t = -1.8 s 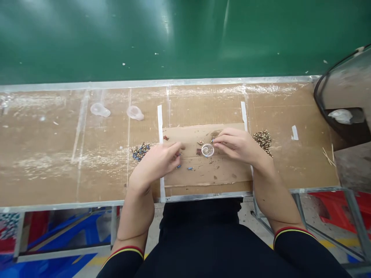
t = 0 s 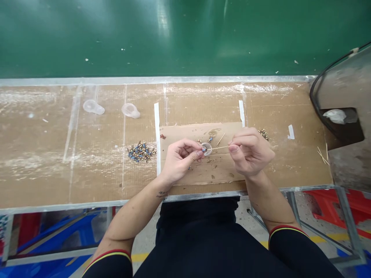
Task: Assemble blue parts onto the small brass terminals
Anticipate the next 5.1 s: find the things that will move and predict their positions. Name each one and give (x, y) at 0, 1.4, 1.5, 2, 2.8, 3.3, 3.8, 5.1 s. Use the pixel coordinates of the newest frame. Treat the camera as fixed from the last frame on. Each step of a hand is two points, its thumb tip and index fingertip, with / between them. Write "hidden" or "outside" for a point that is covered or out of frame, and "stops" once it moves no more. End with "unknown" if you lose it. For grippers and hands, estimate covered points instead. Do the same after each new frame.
thin wooden toothpick: (220, 148) (218, 134) (241, 126) hidden hidden hidden hidden hidden
small blue part: (204, 151) (197, 157) (197, 159) (199, 153) (203, 161) (208, 156) (205, 156) (206, 154)
small brass terminal: hidden hidden hidden hidden (257, 128) (236, 137) (215, 149) (214, 153)
left hand: (207, 151)/(200, 150) (199, 159)/(193, 157) (198, 160)/(193, 159) (200, 155)/(197, 153) (203, 159)/(204, 159) (209, 158)/(206, 157) stops
right hand: (230, 144)/(228, 146) (223, 139)/(220, 138) (245, 126)/(241, 128) (260, 132)/(257, 131) (257, 129)/(259, 130) (236, 140)/(236, 130) (217, 150)/(216, 148) (213, 156)/(214, 155)

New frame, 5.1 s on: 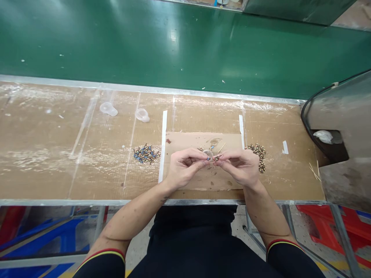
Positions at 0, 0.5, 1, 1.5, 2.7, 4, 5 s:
small blue part: (209, 158) (211, 161) (210, 167) (210, 169) (210, 165) hidden hidden
small blue part: hidden hidden hidden hidden hidden (179, 169) (195, 158)
small brass terminal: (216, 158) (214, 161) (213, 167) (212, 169) (214, 165) hidden hidden
left hand: (211, 163)/(208, 161) (212, 164)/(210, 166) (211, 168)/(210, 170) (211, 168)/(211, 170) (211, 166)/(212, 167) (174, 168)/(173, 170) (201, 159)/(189, 164)
right hand: (214, 162)/(216, 160) (215, 164)/(214, 166) (214, 169)/(216, 175) (213, 170)/(214, 175) (214, 165)/(210, 168) (212, 151)/(209, 148) (208, 153)/(208, 157)

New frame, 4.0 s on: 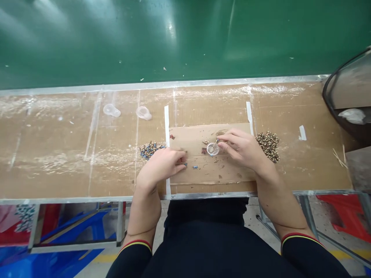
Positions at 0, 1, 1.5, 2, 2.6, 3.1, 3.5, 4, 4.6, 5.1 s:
thin wooden toothpick: (216, 144) (213, 146) (212, 148) (228, 144) (226, 151) (223, 152) (222, 152) (226, 149) hidden hidden
small blue part: (185, 164) (200, 152) (203, 151) (207, 152) (210, 153) (211, 153) (211, 153) (209, 156) (204, 154) (201, 150)
left hand: (181, 164)/(179, 165) (206, 153)/(194, 159) (209, 153)/(199, 152) (210, 154)/(207, 153) (211, 154)/(211, 154) (211, 153)/(210, 154) (212, 154)/(211, 155) (211, 158)/(207, 158) (206, 156)/(201, 154) (205, 153)/(200, 151)
right hand: (218, 143)/(215, 140) (214, 146)/(214, 150) (212, 148)/(213, 151) (236, 140)/(236, 145) (234, 147)/(234, 150) (230, 149)/(231, 152) (227, 150)/(228, 152) (231, 146)/(231, 150) (277, 117)/(274, 120) (270, 133)/(266, 131)

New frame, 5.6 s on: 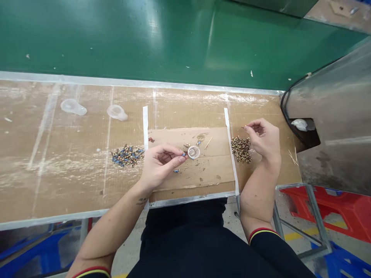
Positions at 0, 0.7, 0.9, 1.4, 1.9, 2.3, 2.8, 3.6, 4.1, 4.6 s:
thin wooden toothpick: hidden hidden hidden hidden hidden hidden hidden (209, 139) (198, 146) (197, 148)
small blue part: (184, 154) (192, 159) (192, 159) (190, 162) (190, 162) (193, 160) (192, 163) hidden hidden hidden
small brass terminal: (244, 127) (197, 157) (195, 159) (193, 161) (193, 161) (197, 159) (196, 162) hidden hidden hidden
left hand: (188, 158)/(182, 156) (194, 162)/(192, 164) (193, 162)/(191, 165) (190, 163)/(184, 172) (189, 162)/(184, 173) (196, 165)/(195, 158) (195, 165)/(197, 164) (112, 162)/(107, 181) (175, 171)/(175, 169) (169, 167)/(171, 166)
right hand: (244, 128)/(245, 127) (197, 159)/(196, 158) (194, 160)/(194, 159) (194, 162)/(191, 163) (193, 162)/(190, 164) (198, 161)/(196, 160) (195, 165)/(193, 166) (215, 141)/(210, 142) (201, 149)/(198, 146) (198, 147)/(197, 150)

